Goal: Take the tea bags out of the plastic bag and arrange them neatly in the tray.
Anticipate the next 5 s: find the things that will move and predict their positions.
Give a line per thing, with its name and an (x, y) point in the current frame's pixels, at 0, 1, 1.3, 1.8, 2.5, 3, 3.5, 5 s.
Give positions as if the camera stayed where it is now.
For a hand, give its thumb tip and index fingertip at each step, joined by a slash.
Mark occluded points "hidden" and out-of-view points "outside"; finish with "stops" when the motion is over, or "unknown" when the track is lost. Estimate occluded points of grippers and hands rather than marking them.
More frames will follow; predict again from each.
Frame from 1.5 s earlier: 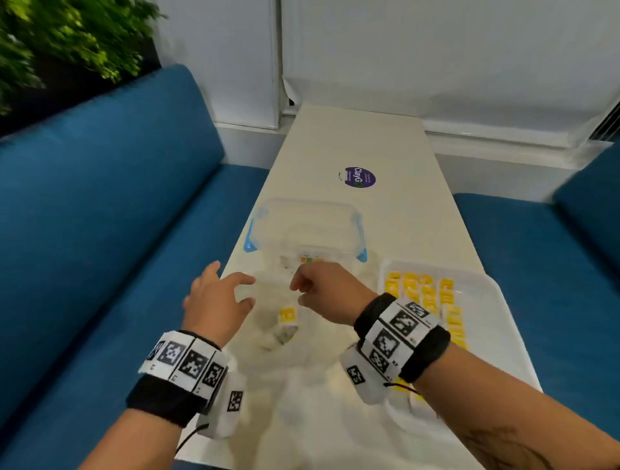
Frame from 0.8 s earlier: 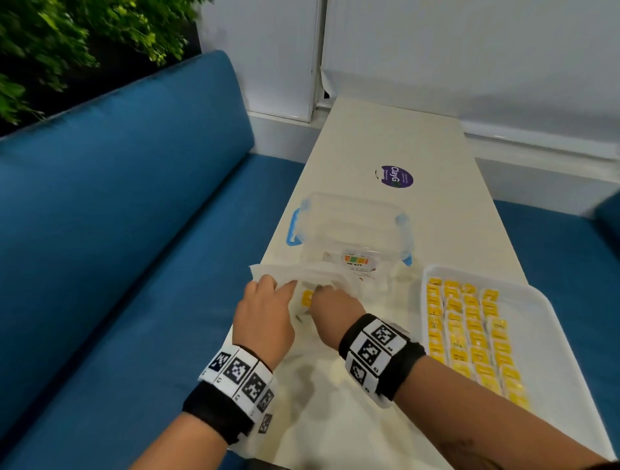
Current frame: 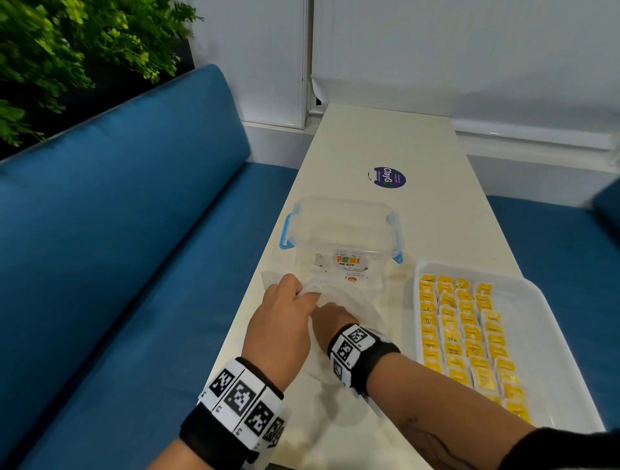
translucent plastic bag: (315, 296) (332, 323) stops
bunch of yellow-tagged tea bags: hidden (446, 276) (469, 317) (516, 337) (492, 353) (475, 344) (469, 349) (479, 365)
yellow-tagged tea bag: hidden hidden hidden hidden (529, 335) (558, 378) (522, 415) (555, 429)
left hand: (283, 332)/(314, 312) (388, 269)/(387, 261) (452, 270)/(496, 288) (518, 313)/(525, 300) (508, 332)/(516, 343) (491, 329)/(498, 328) (486, 333)/(491, 333) (482, 330)/(498, 331)
right hand: (322, 322)/(322, 313) (431, 294)/(443, 279) (453, 314)/(450, 300) (531, 327)/(549, 322) (557, 339)/(521, 314) (562, 359)/(563, 369) (534, 415)/(516, 397) (481, 358)/(500, 352)

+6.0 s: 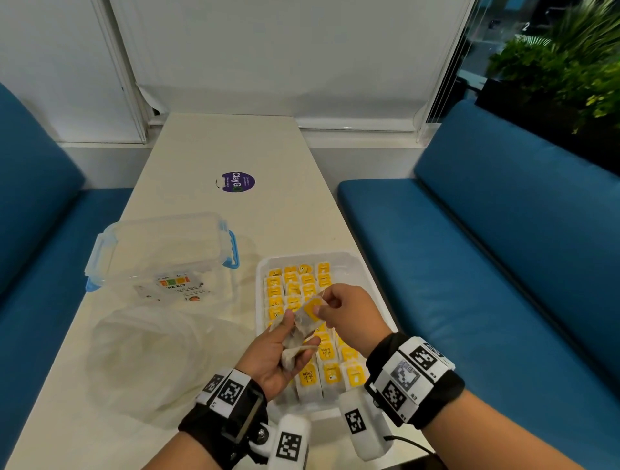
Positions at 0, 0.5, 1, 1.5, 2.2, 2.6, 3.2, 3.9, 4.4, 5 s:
bunch of yellow-tagged tea bags: (293, 347) (275, 341) (273, 346) (279, 342) (285, 328) (287, 338) hidden hidden hidden hidden
yellow-tagged tea bag: (310, 313) (330, 345) (330, 388) (333, 386) (333, 386) (333, 386) (333, 386) hidden hidden hidden
yellow-tagged tea bag: hidden hidden hidden hidden hidden (302, 318) (298, 324) (310, 394) stops
yellow-tagged tea bag: hidden hidden hidden hidden hidden hidden (273, 341) (267, 344) (273, 339) (293, 323)
left hand: (295, 308)/(308, 314) (273, 305)/(286, 312) (275, 312)/(286, 317) (284, 320)/(291, 313) (294, 310)/(290, 296) (286, 311)/(299, 312) (278, 315)/(290, 321) (271, 321)/(283, 320) (288, 344)/(293, 336) (288, 326)/(294, 328)
right hand: (311, 307)/(317, 308) (331, 334)/(326, 331) (338, 378)/(336, 375) (333, 295)/(331, 291) (293, 313)/(307, 334) (314, 312)/(313, 298) (310, 310)/(309, 309) (311, 383)/(315, 381) (300, 301)/(293, 301) (297, 309)/(290, 306)

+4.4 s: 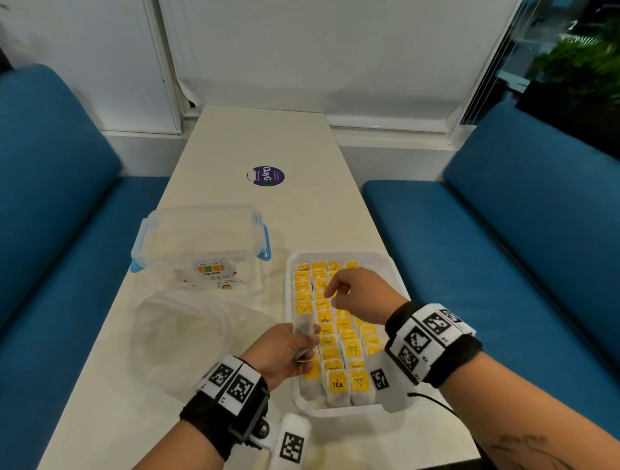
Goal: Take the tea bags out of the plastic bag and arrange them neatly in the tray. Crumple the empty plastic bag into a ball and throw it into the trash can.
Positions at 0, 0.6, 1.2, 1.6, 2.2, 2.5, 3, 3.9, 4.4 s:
translucent plastic bag: (192, 339) (192, 339) (192, 339) (192, 339) (192, 339) (192, 339) (181, 323) outside (481, 395)
yellow-tagged tea bag: (304, 331) (326, 318) (329, 348) (316, 389) (315, 385) hidden hidden hidden hidden
left hand: (318, 339)/(323, 331) (318, 320)/(325, 323) (293, 366)/(288, 318) (293, 369)/(285, 319) (276, 351)/(274, 314) (193, 317)/(179, 289) (187, 300)/(156, 281) outside (479, 395)/(476, 385)
right hand: (332, 297)/(325, 296) (330, 305)/(324, 301) (326, 341)/(329, 339) (313, 379)/(316, 379) (300, 319)/(303, 312) (216, 318)/(242, 279) (209, 340)/(190, 311) (618, 359)/outside (468, 401)/(470, 396)

